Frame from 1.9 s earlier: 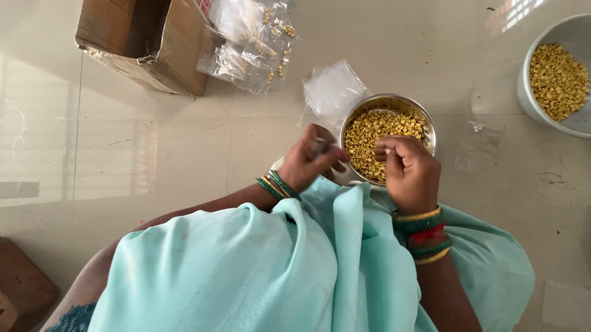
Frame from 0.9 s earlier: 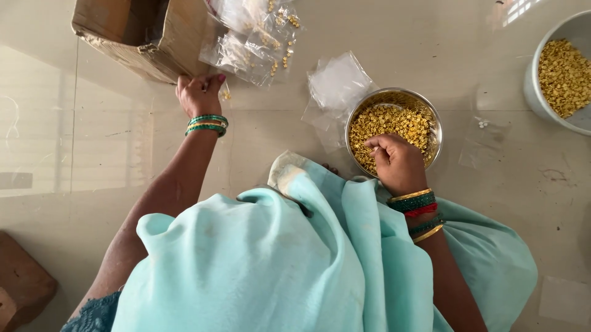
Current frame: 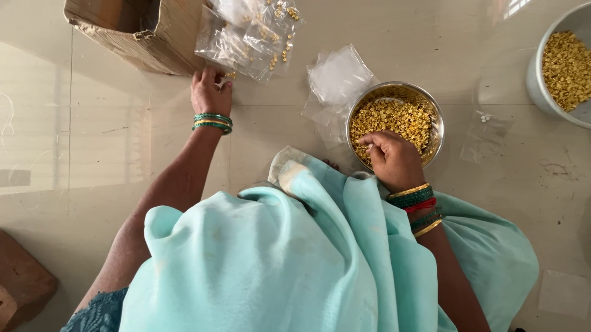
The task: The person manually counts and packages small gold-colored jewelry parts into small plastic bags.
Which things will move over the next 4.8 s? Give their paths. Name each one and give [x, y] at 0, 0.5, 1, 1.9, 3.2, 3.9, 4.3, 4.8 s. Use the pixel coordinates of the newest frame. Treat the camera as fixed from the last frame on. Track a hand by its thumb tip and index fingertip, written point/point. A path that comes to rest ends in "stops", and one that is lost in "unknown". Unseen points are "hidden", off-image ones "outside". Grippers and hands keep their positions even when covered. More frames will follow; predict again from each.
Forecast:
small clear plastic bag: hidden hidden hidden [331, 111] [342, 105] [332, 119] [344, 130] [343, 135]
left hand: [229, 84]/[220, 76] [332, 108]/[342, 81] [339, 119]/[350, 102] [335, 107]/[330, 106] [337, 104]/[327, 113] [331, 107]/[324, 107] [348, 158]/[353, 84] [348, 170]/[369, 91]
right hand: [370, 144]/[362, 140] [370, 146]/[361, 140] [370, 147]/[360, 142] [368, 146]/[360, 139] [363, 99]/[376, 55] [333, 151]/[326, 137] [346, 148]/[331, 140] [362, 163]/[336, 153]

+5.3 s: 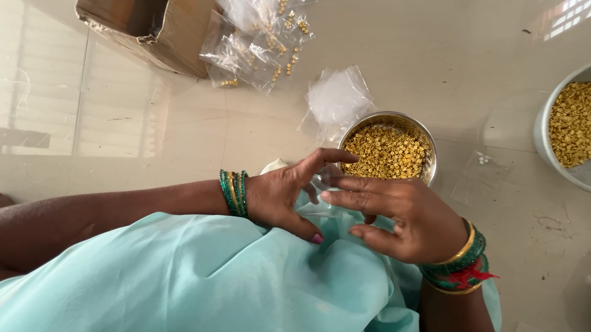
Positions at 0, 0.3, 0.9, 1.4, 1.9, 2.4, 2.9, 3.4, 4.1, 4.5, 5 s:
small clear plastic bag: [322, 191] [322, 192] [332, 194] [334, 195] [329, 193] stops
left hand: [316, 240]/[353, 155] [321, 244]/[354, 177] [307, 202]/[311, 198] [303, 206]/[306, 202] [300, 207]/[301, 205] [298, 206]/[298, 205] [298, 205]/[303, 202] [297, 207]/[301, 204] stops
right hand: [356, 233]/[325, 199] [339, 210]/[313, 203] [357, 189]/[348, 178] [364, 172]/[367, 164] [421, 133]/[399, 135] [440, 119]/[387, 124] [408, 130]/[381, 126] [411, 127]/[387, 125] [405, 138]/[384, 124] [401, 138]/[383, 127] [412, 125]/[381, 126]

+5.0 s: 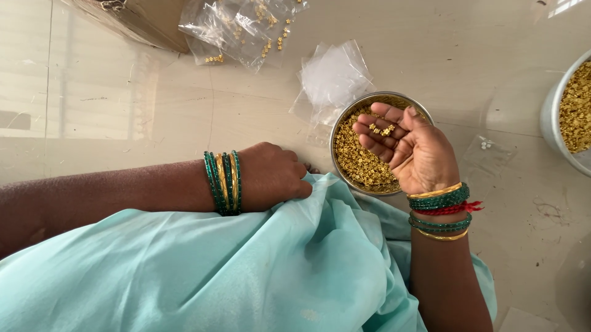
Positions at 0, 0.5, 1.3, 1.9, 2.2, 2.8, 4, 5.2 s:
small clear plastic bag: [322, 180] [321, 179] [314, 177] [316, 179] [329, 149] [253, 92] [225, 77] [225, 77]
handful of small gold jewelry parts: [382, 130] [383, 128] hidden hidden [328, 146] [261, 96] [245, 74] [245, 74]
left hand: [290, 194]/[292, 192] [289, 194]/[291, 191] [295, 169]/[305, 168] [298, 181]/[310, 180] [304, 170]/[309, 159] [241, 77]/[244, 78] [274, 105]/[266, 90] [325, 125]/[326, 129]
right hand: [411, 108]/[378, 109] [417, 106]/[378, 107] [334, 169]/[321, 165] [342, 177]/[323, 166] [351, 165]/[336, 122] [341, 149]/[340, 121] [347, 142]/[344, 131] [362, 130]/[373, 98]

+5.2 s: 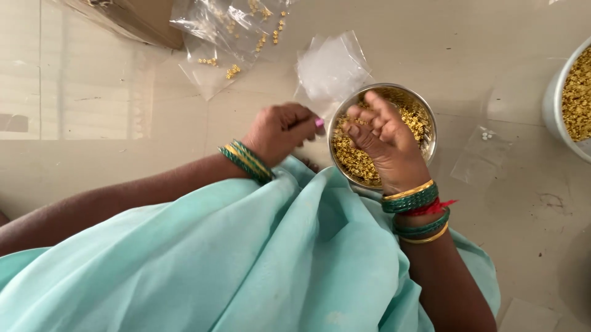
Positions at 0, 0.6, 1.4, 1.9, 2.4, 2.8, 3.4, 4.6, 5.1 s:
small clear plastic bag: [325, 125] [328, 148] [324, 152] [326, 157] [309, 155] [311, 164] [315, 154] [299, 160] [302, 162]
left hand: [317, 122]/[318, 127] [323, 150]/[309, 160] [310, 143]/[308, 143] [315, 155]/[313, 150] [304, 154]/[298, 149] [302, 166]/[299, 161] [325, 185]/[325, 122] [309, 176]/[314, 154] [310, 179]/[316, 156]
right hand: [353, 127]/[364, 94] [333, 153]/[338, 162] [338, 155]/[342, 152] [336, 154]/[339, 146] [317, 184]/[311, 178] [318, 195]/[311, 190] [321, 184]/[303, 160] [363, 138]/[363, 129] [414, 104]/[383, 115]

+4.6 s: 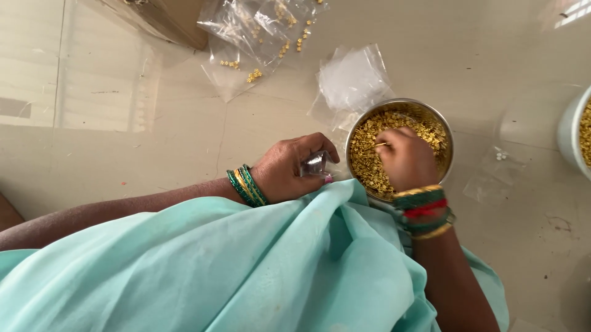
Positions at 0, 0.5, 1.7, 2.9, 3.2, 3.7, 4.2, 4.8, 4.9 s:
handful of small gold jewelry parts: hidden [402, 144] [401, 149] [393, 139] [395, 142] [406, 133] stops
right hand: [379, 148]/[380, 139] [434, 117]/[402, 126] [412, 124]/[398, 126] [411, 133]/[393, 111] [391, 142]/[385, 124] [450, 104]/[408, 103] [480, 100]/[409, 96] [419, 137]/[407, 100] [417, 137]/[407, 101]

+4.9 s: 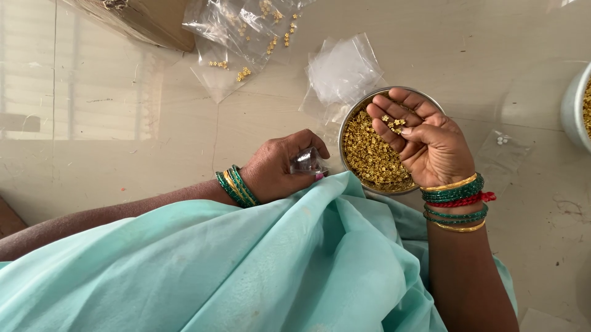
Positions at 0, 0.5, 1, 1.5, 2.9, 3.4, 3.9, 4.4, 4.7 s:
small clear plastic bag: [307, 162] [306, 162] [311, 162] [312, 165] [212, 82] [178, 73] [193, 64] stops
handful of small gold jewelry parts: [394, 124] [393, 124] hidden hidden [216, 88] [189, 86] [194, 80] [201, 73] [201, 73]
left hand: [315, 179]/[322, 155] [314, 179]/[322, 156] [322, 182]/[327, 158] [326, 186]/[328, 156] [205, 67]/[207, 67] [174, 64]/[158, 69] [195, 81]/[175, 73] [313, 102]/[317, 64] [330, 92]/[339, 80]
right hand: [407, 130]/[394, 94] [405, 128]/[391, 95] [381, 168]/[375, 171] [337, 169]/[322, 165] [362, 139]/[358, 130] [352, 146]/[350, 137] [410, 123]/[413, 115] [396, 135]/[400, 125] [388, 140]/[392, 128]

